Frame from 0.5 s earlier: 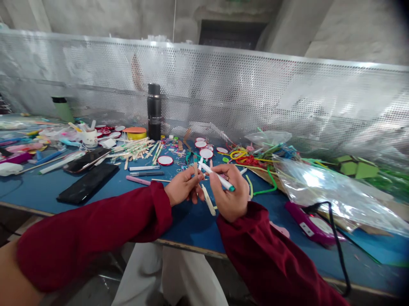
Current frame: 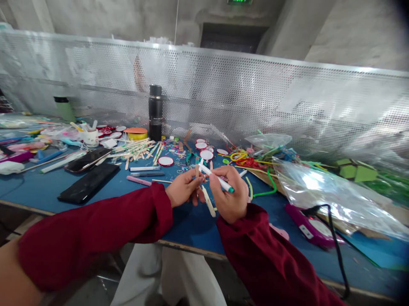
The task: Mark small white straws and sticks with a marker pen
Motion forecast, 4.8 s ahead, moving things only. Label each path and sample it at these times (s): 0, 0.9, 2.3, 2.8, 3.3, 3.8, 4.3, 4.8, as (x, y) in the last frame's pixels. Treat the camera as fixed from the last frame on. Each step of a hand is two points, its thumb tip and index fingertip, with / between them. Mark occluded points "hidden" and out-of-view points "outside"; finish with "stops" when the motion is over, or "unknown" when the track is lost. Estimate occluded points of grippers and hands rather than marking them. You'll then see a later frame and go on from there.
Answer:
right hand: (213, 174)/(212, 176) (212, 173)/(211, 176) (216, 173)/(215, 176) (214, 172)/(208, 168) (214, 171)/(209, 167) (216, 174)/(207, 166) (216, 173)/(214, 175) (215, 174)/(213, 177)

